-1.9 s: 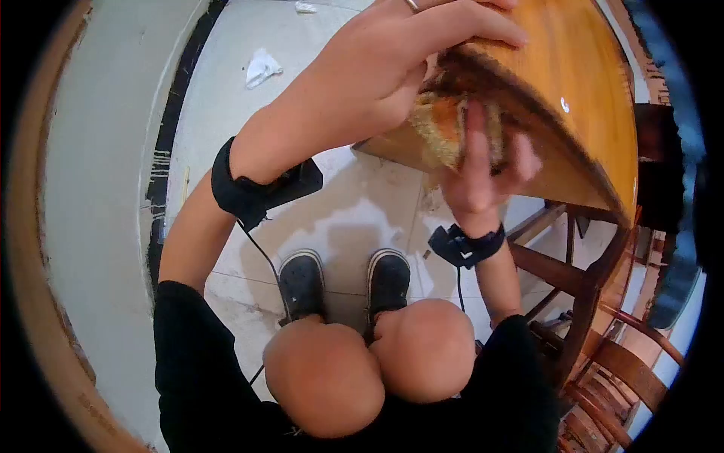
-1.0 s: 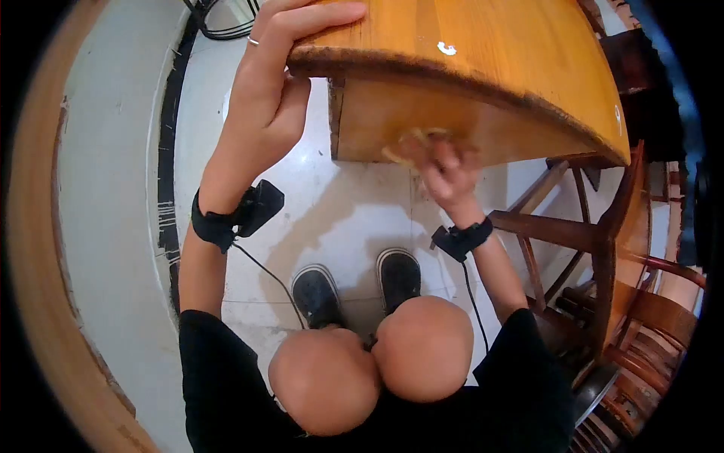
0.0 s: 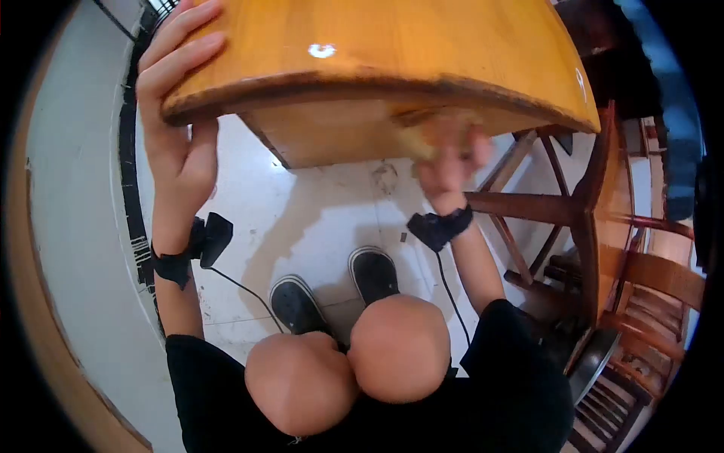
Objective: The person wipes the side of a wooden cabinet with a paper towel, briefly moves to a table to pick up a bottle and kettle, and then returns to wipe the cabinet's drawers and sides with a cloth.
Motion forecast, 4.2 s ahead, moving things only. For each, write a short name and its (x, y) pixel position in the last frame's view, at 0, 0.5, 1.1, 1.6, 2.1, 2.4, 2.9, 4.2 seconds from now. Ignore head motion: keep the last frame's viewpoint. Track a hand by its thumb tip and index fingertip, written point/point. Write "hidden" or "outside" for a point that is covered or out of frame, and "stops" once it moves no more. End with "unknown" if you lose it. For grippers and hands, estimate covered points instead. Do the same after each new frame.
yellow cleaning cloth: (430, 131) (489, 140) (503, 142) (486, 139) (472, 133) (411, 147) (401, 150) (430, 153)
left hand: (219, 83)/(210, 40) (214, 84)/(211, 36) (214, 84)/(208, 41) (224, 93)/(211, 44) (225, 90)/(212, 39) (235, 91)/(210, 41) (218, 92)/(207, 40) (214, 107)/(226, 46)
right hand: (423, 143)/(436, 119) (487, 140)/(507, 120) (514, 135)/(534, 130) (479, 140)/(497, 122) (474, 141)/(484, 112) (414, 155)/(402, 141) (388, 160)/(374, 155) (411, 171)/(398, 163)

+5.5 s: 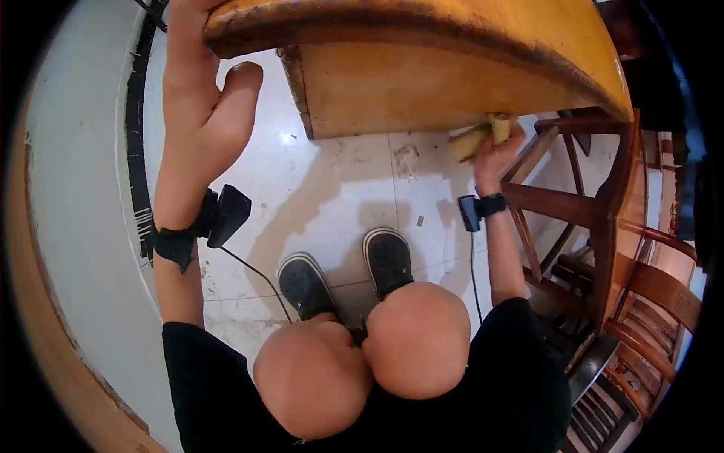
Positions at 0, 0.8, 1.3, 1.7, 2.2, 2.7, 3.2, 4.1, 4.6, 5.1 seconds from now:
yellow cleaning cloth: (477, 137) (442, 135) (380, 151) (360, 147) (324, 183) (287, 176) (256, 147) (278, 91) (328, 87) (248, 13)
left hand: (270, 33)/outside (238, 58)/outside (239, 64)/outside (218, 84)/outside (201, 119)/(195, 60) (299, 188)/(276, 146) (253, 149)/(237, 108) (288, 142)/(296, 86) (317, 133)/(342, 77) (239, 1)/outside
right hand: (489, 133)/(511, 122) (467, 112)/(461, 110) (400, 123)/(388, 122) (369, 120)/(354, 118) (318, 155)/(313, 156) (296, 157)/(287, 159) (375, 143)/(365, 140) (321, 67)/(293, 27) (505, 89)/(478, 94) (560, 141)/(559, 142)

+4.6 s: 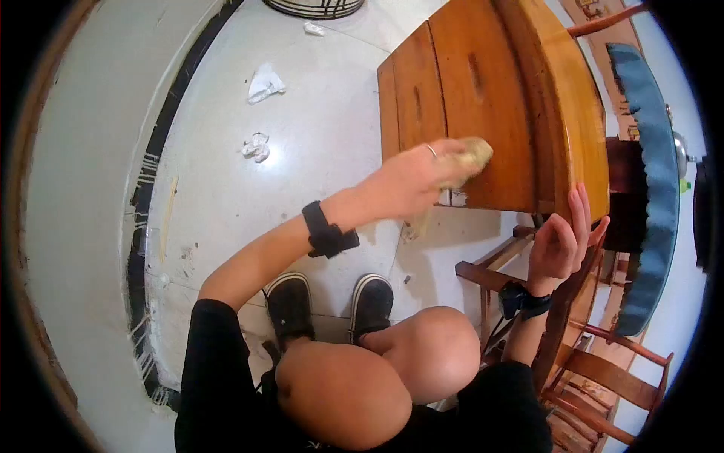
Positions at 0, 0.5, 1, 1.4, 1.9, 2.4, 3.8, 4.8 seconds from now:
yellow cleaning cloth: (462, 164) (432, 71) (476, 122) (465, 89) (483, 148) (482, 113) (524, 181) (452, 190)
left hand: (432, 188)/(477, 165) (434, 58)/(462, 28) (461, 148)/(483, 111) (454, 105)/(473, 68) (467, 178)/(497, 141) (477, 141)/(504, 104) (510, 226)/(535, 224) (441, 225)/(470, 229)
right hand: (560, 214)/(555, 215) (565, 244)/(565, 244) (573, 226)/(590, 222) (575, 222)/(590, 222) (576, 222)/(592, 220) (575, 218)/(591, 220) (577, 244)/(590, 220) (584, 249)/(589, 220)

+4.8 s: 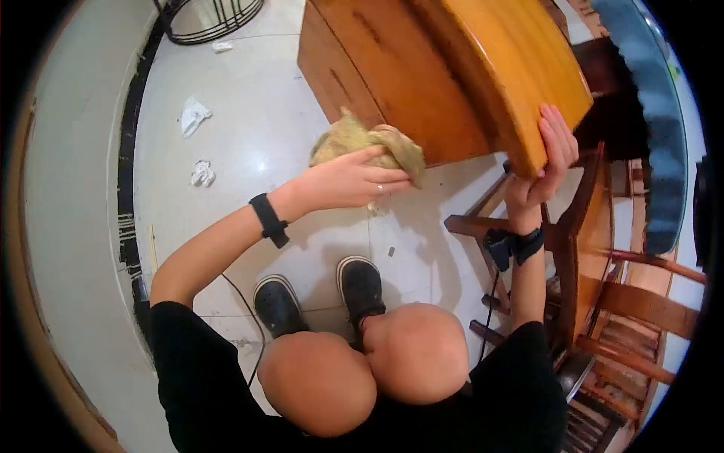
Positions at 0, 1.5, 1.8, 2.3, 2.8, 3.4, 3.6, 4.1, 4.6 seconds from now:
yellow cleaning cloth: (368, 147) (379, 29) outside outside outside outside outside (258, 52) (271, 117)
left hand: (369, 189)/(405, 183) (400, 57)/(436, 56) outside outside outside outside outside (252, 56)/(253, 25) (268, 121)/(264, 100)
right hand: (544, 165)/(540, 120) (539, 163)/(539, 124) (537, 164)/(538, 129) (489, 162)/(537, 137) (566, 123)/(595, 96) (574, 147)/(579, 129) (588, 158)/(587, 135) (584, 232)/(586, 196) (549, 234)/(567, 192)

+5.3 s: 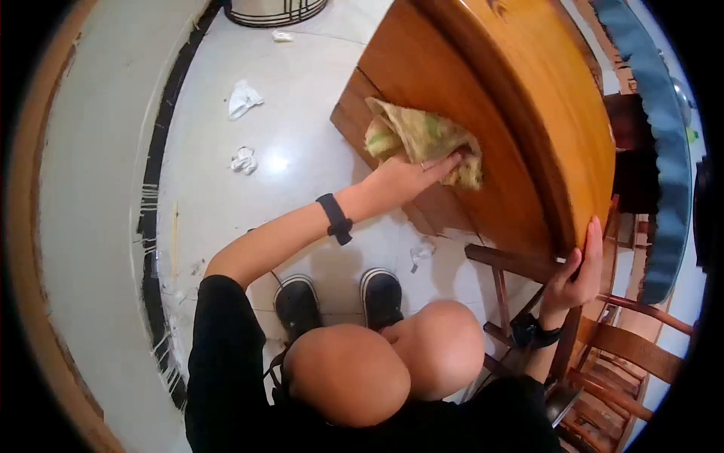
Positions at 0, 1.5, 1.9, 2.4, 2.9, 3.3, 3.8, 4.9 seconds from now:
yellow cleaning cloth: (423, 138) (440, 92) (454, 109) (423, 123) (408, 140) (381, 116) (395, 138) (361, 99)
left hand: (422, 177)/(454, 156) (423, 116)/(443, 81) (464, 146)/(489, 122) (408, 135)/(428, 117) (404, 148)/(403, 140) (377, 117)/(380, 100) (392, 144)/(392, 128) (367, 96)/(369, 80)
right hand: (584, 247)/(595, 222) (581, 212)/(590, 190) (579, 206)/(588, 183) (580, 208)/(590, 185) (581, 206)/(588, 183) (582, 200)/(589, 177) (592, 226)/(615, 187) (588, 239)/(607, 199)

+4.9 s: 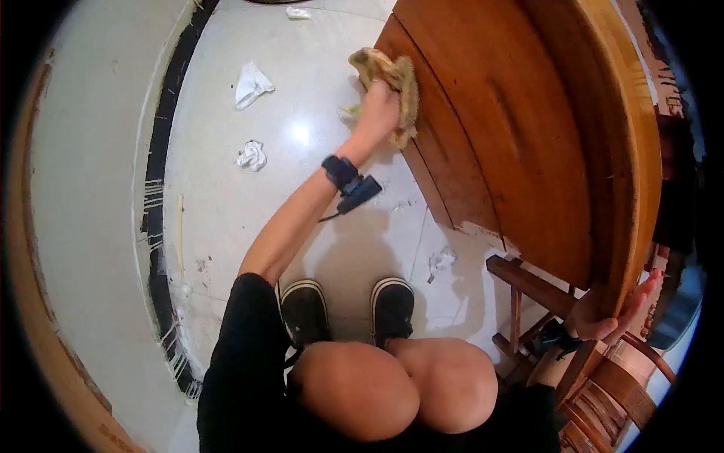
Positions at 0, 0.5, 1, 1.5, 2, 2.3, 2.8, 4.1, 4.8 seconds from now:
yellow cleaning cloth: (388, 95) (420, 93) (444, 192) (434, 160) (396, 120) (454, 202) (427, 158) (395, 228) (412, 253)
left hand: (395, 92)/(399, 72) (430, 110)/(435, 84) (442, 211)/(448, 197) (434, 161)/(433, 156) (404, 115)/(411, 111) (452, 202)/(453, 193) (433, 163)/(434, 151) (345, 176)/(397, 184) (354, 195)/(388, 177)
right hand: (613, 329)/(646, 296) (615, 322)/(650, 293) (613, 321)/(646, 283) (614, 320)/(653, 295) (616, 323)/(650, 290) (615, 322)/(652, 290) (615, 318)/(652, 290) (462, 285)/(462, 277) (446, 276)/(454, 264)

